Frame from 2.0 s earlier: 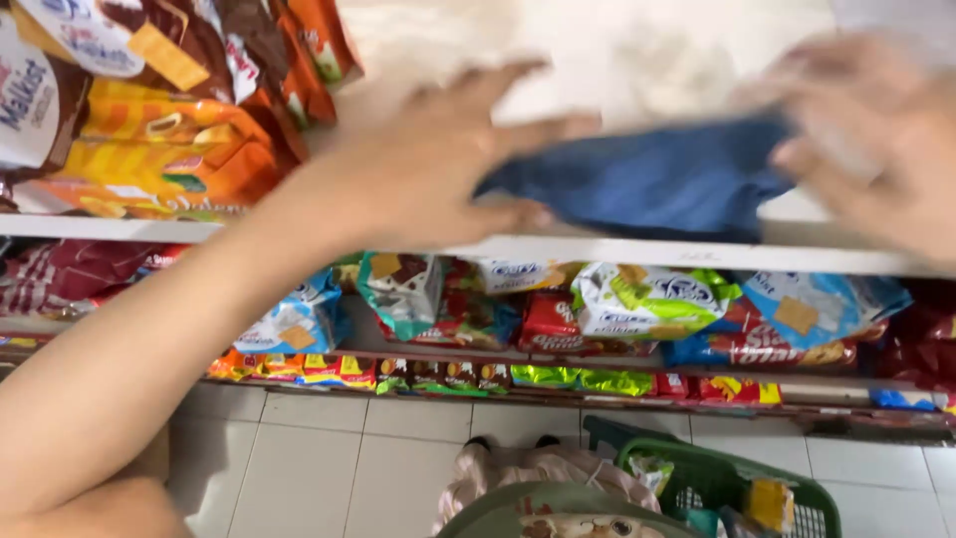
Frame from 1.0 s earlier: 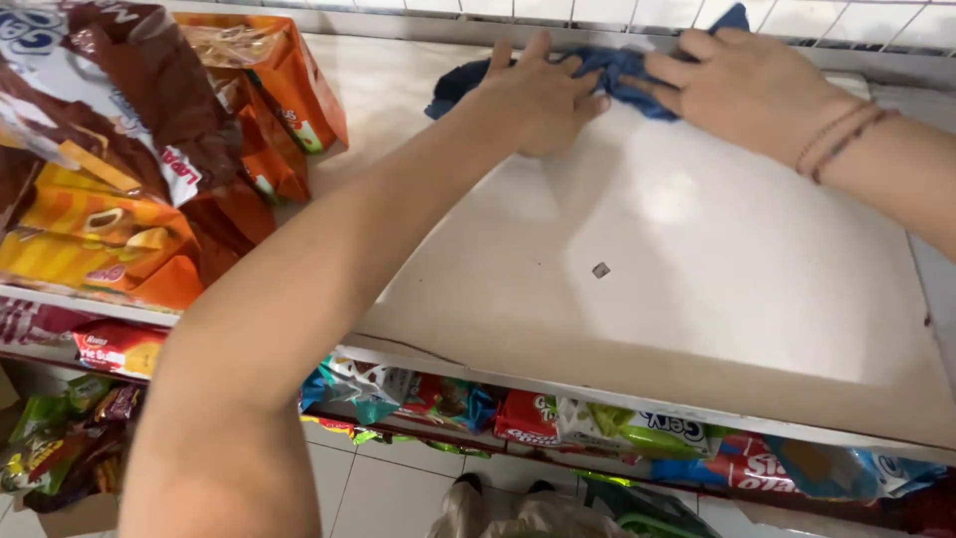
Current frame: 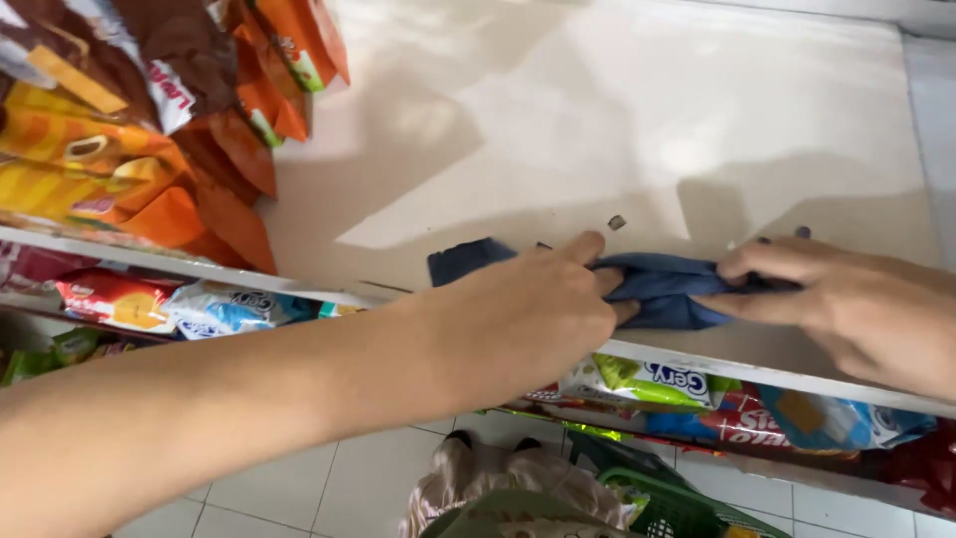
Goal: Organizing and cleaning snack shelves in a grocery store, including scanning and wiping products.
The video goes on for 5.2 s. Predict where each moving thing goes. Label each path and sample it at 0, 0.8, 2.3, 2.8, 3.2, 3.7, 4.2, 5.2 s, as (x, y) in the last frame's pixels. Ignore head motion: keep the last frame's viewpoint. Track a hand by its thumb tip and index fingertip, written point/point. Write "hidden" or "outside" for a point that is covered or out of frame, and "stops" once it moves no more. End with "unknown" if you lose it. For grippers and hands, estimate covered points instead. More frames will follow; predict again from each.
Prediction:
blue cloth: (642, 287) (797, 27) (531, 18) outside (488, 130) (535, 258) (508, 321) (937, 377)
left hand: (567, 326)/(613, 307) (742, 71)/(768, 45) (493, 89)/(507, 65) (485, 25)/(489, 17) (433, 144)/(433, 139) (353, 256)/(418, 249) (406, 376)/(440, 339) (885, 411)/(879, 387)
right hand: (798, 309)/(694, 295) (889, 52)/(853, 41) (595, 59)/(550, 41) (584, 22)/(546, 3) (582, 160)/(505, 134) (597, 241)/(546, 259) (598, 373)/(579, 346) outside

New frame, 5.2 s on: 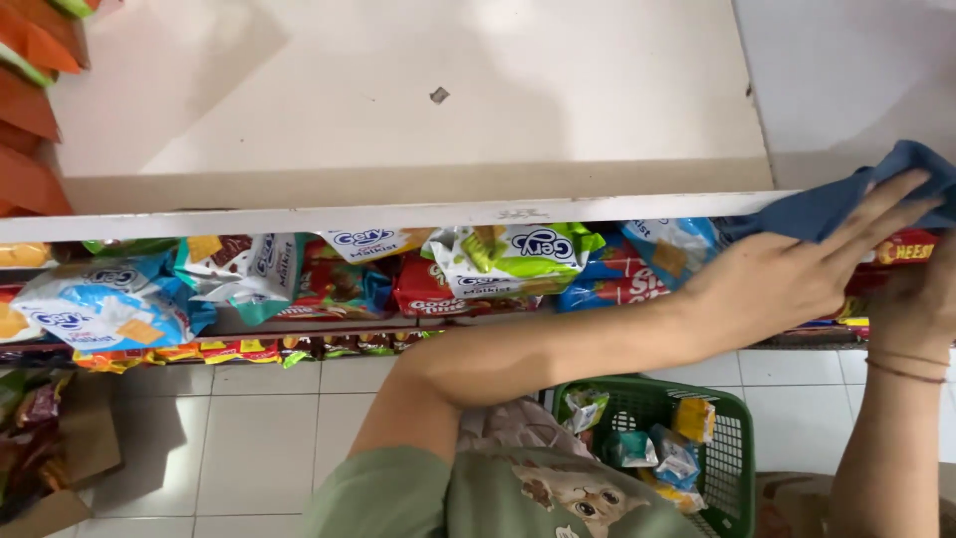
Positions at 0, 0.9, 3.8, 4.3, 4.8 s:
blue cloth: (844, 202) (425, 218) (891, 22) (901, 167) (791, 186)
left hand: (801, 237)/(795, 221) (319, 273)/(339, 234) (829, 35)/(836, 60) (803, 152)/(860, 182) (692, 246)/(690, 231)
right hand: (917, 249)/(935, 208) (526, 251)/(488, 232) unknown

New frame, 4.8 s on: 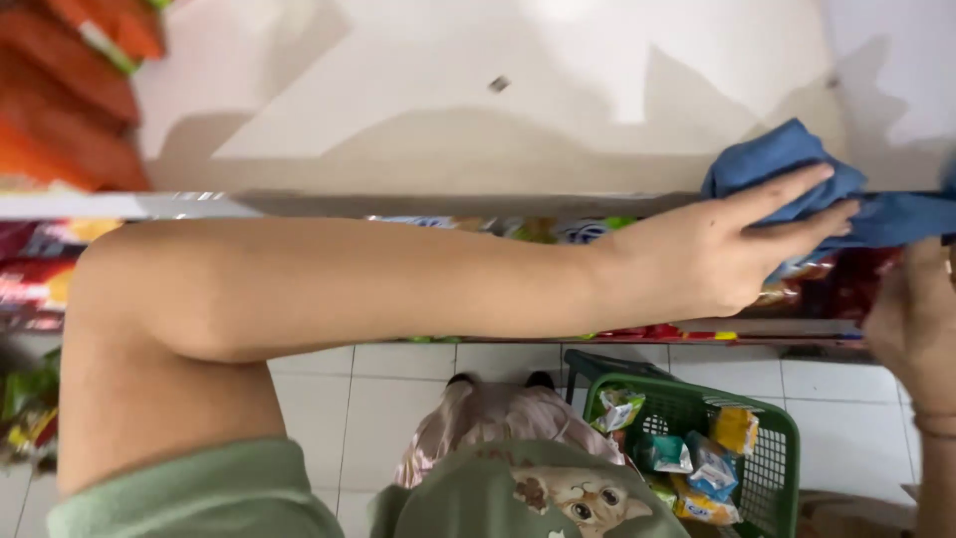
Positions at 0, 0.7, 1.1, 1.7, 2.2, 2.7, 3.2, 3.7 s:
blue cloth: (829, 194) (552, 191) (366, 186) (216, 315) (171, 229) (195, 223) stops
maroon checked cloth: outside outside outside outside outside (1, 417) (277, 380) (468, 56)
left hand: (715, 256)/(714, 239) (397, 268)/(437, 215) (233, 271)/(256, 220) (79, 309)/(60, 271) outside (149, 420)/(114, 463) (288, 410)/(257, 369) (362, 95)/outside

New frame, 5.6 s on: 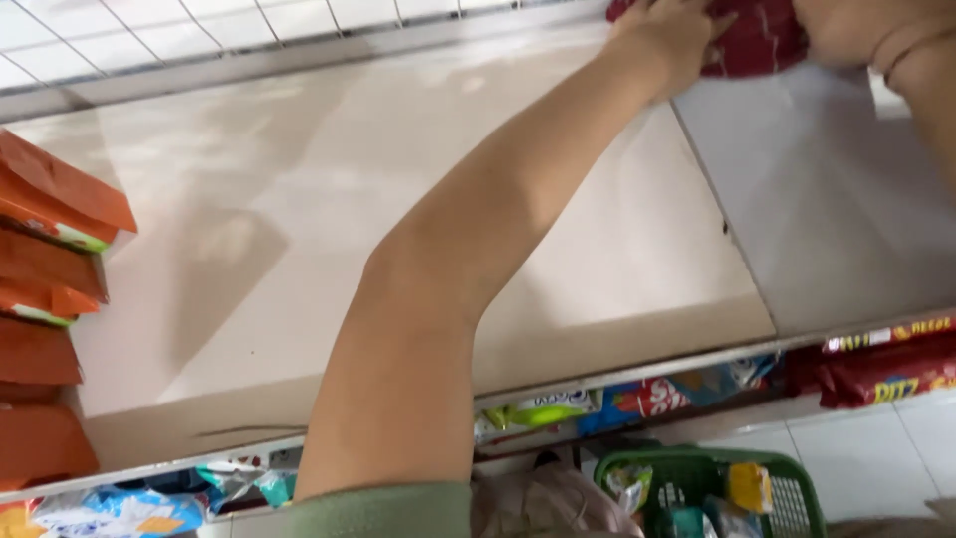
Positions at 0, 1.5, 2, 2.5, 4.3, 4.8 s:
maroon checked cloth: (742, 33) (491, 108) (328, 85) hidden (750, 234) (666, 267)
left hand: (714, 47)/(724, 18) (450, 107)/(486, 70) unknown
right hand: (814, 33)/(807, 20) (599, 123)/(541, 98) (379, 70)/(351, 60) unknown

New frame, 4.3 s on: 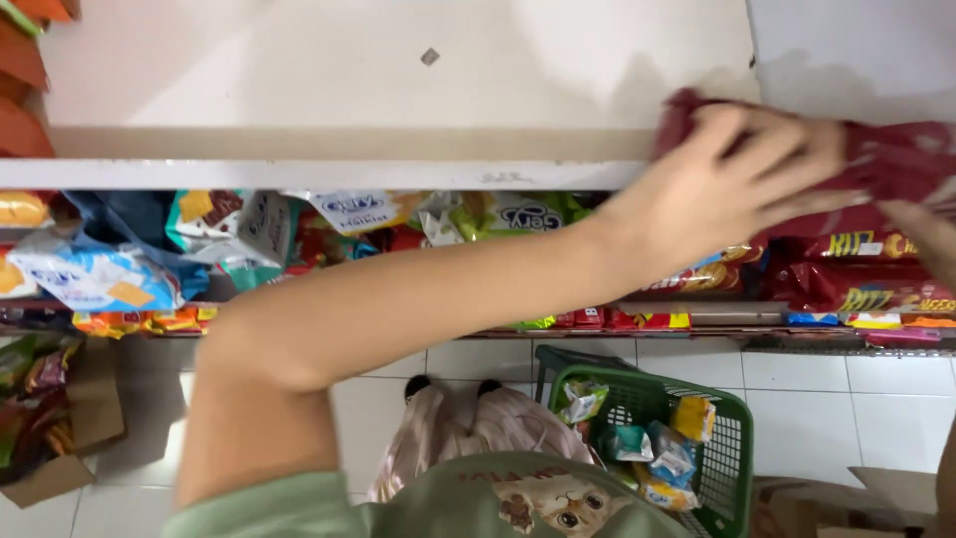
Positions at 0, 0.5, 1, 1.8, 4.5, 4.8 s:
maroon checked cloth: (836, 167) (775, 139) (590, 141) (399, 299) outside outside
brown Gery Malkist cracker pack: hidden hidden hidden hidden (84, 83) (159, 63)
left hand: (733, 192)/(868, 178) (742, 179)/(805, 152) (446, 178)/(519, 186) (300, 414)/(193, 362) (112, 127)/outside (181, 147)/(72, 40)

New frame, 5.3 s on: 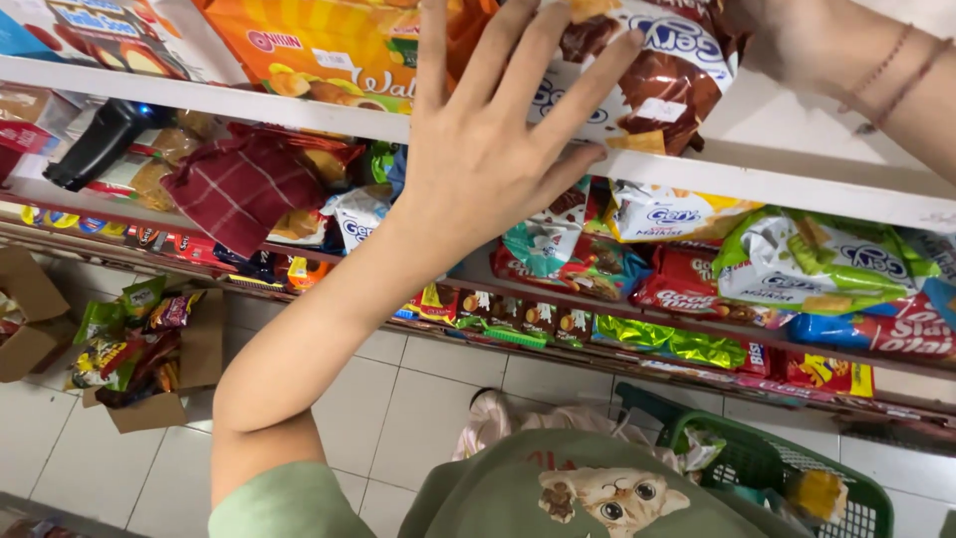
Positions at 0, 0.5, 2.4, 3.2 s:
brown Gery Malkist cracker pack: (635, 75) (639, 76) (613, 64) (537, 69)
teal Gery Malkist cracker pack: (550, 227) (550, 227) hidden (789, 108)
left hand: (568, 153)/(621, 44) (603, 153)/(622, 67) (611, 135)/(649, 50) (637, 221)/(628, 170)
right hand: outside (712, 31)/(709, 42) unknown

